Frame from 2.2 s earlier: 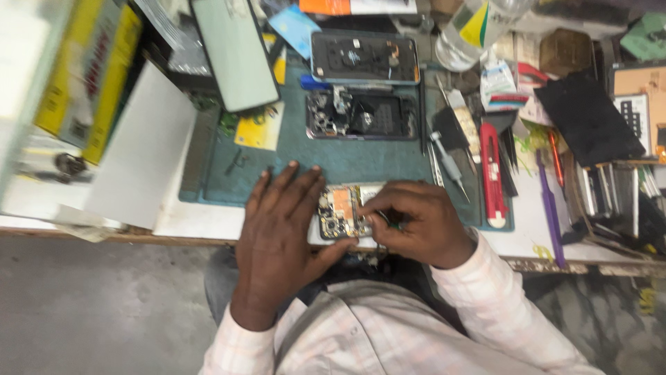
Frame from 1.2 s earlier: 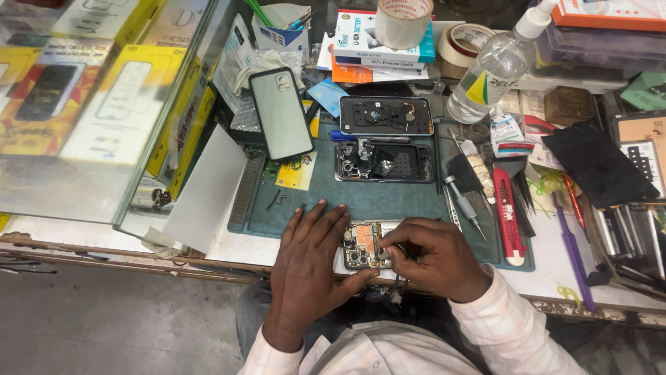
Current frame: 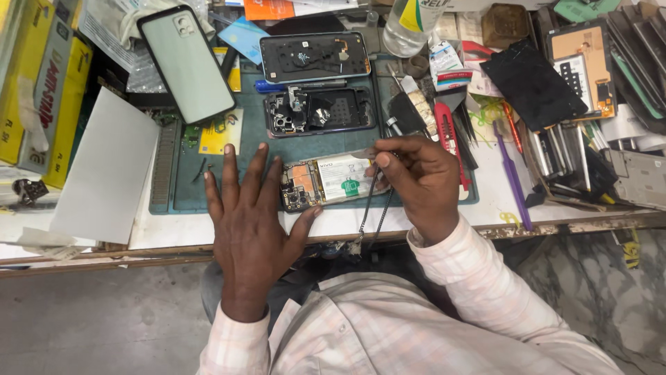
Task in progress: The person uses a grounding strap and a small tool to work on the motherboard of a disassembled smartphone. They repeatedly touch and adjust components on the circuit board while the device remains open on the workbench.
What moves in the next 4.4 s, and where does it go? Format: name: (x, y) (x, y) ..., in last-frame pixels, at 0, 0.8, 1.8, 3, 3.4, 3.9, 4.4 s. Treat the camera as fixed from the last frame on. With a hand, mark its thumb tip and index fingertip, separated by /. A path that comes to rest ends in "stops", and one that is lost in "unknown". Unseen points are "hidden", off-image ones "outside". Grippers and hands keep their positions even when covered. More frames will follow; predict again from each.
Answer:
small metal pin tool on a dark strap: (375, 167) (372, 172) (348, 188) (342, 212) (366, 216) (352, 214) (391, 212)
black intact smartphone: hidden hidden hidden (242, 199) (309, 168) (304, 168) (307, 158)
left hand: (317, 207)/(277, 162) (322, 217)/(319, 214) (42, 163)/outside (251, 249)/(232, 193) (314, 180)/(315, 158) (305, 179)/(314, 161) (333, 197)/(314, 149)
right hand: (381, 159)/(380, 146) (378, 163)/(378, 144) (347, 188)/(348, 184) (358, 219)/(357, 208) (380, 222)/(378, 212) (367, 221)/(362, 210) (407, 213)/(402, 209)

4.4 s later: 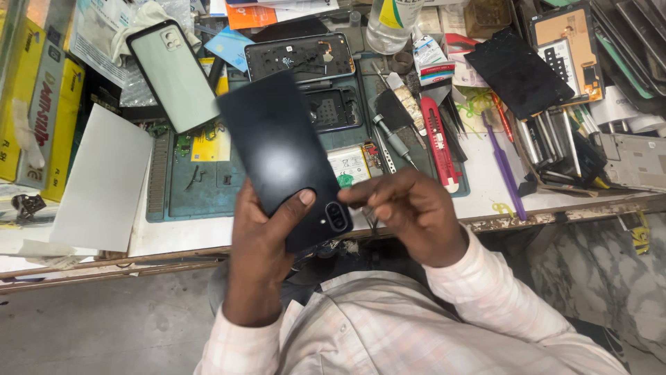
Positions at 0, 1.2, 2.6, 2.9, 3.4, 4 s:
small metal pin tool on a dark strap: (366, 208) (377, 182) (382, 186) (384, 188) (362, 204) (378, 196)
black intact smartphone: (283, 161) (100, 191) (136, 188) (189, 156) (292, 164) (216, 157)
left hand: (310, 197)/(291, 153) (61, 200)/(113, 150) (52, 158)/(102, 154) (170, 136)/(182, 117) (294, 149)/(278, 132) (197, 113)/(142, 73)
right hand: (381, 208)/(377, 204) (387, 191)/(389, 181) (396, 192)/(392, 181) (396, 192)/(394, 180) (375, 210)/(373, 197) (390, 202)/(387, 190)

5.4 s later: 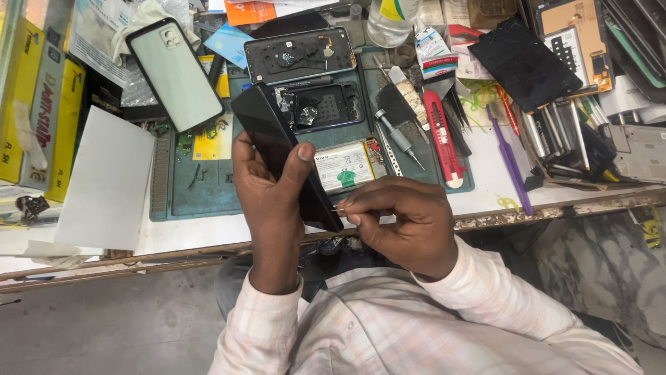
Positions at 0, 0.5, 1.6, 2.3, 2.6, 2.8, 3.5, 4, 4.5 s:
small metal pin tool on a dark strap: (340, 211) (341, 219) (448, 106) (343, 189) (342, 187) (342, 186) (342, 181) (374, 182) (400, 179)
black intact smartphone: (287, 158) (286, 158) (202, 133) (288, 133) (293, 137) (293, 134) (263, 114) hidden hidden
left hand: (306, 147)/(277, 124) (320, 148)/(274, 119) (258, 132)/(188, 95) (345, 140)/(254, 117) (350, 146)/(261, 126) (351, 142)/(261, 122) (315, 96)/(232, 72) (257, 136)/(192, 85) (220, 153)/(171, 114)
right hand: (356, 218)/(350, 208) (354, 216)/(345, 206) (456, 106)/(447, 87) (348, 194)/(347, 186) (345, 189)/(354, 184) (340, 182)/(351, 180) (350, 186)/(340, 170) (380, 188)/(376, 178) (407, 184)/(403, 172)

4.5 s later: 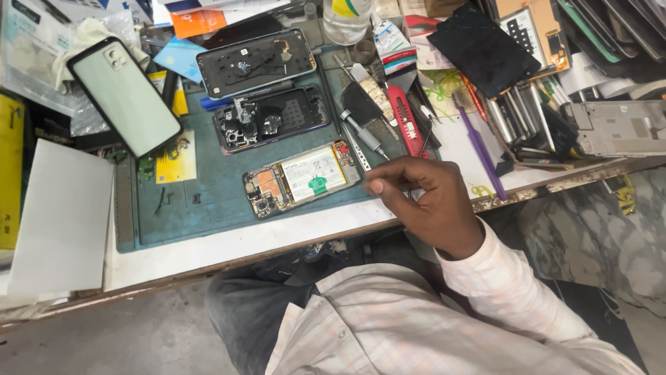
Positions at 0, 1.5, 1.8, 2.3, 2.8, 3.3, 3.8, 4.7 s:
small metal pin tool on a dark strap: (367, 183) (401, 191) (420, 179) (388, 153) (296, 169) (290, 161) (275, 154) (260, 168)
left hand: (170, 181)/(108, 146) (242, 199)/(222, 186) (239, 208)/(221, 193) (243, 205)/(222, 188) (247, 208)/(223, 190) (268, 226)/(222, 181) (270, 228)/(224, 177) (264, 234)/(223, 178)
right hand: (375, 188)/(370, 175) (403, 198)/(413, 177) (423, 179)/(422, 168) (396, 156)/(384, 142) (307, 175)/(291, 164) (300, 168)/(288, 151) (290, 156)/(281, 147) (275, 169)/(267, 159)

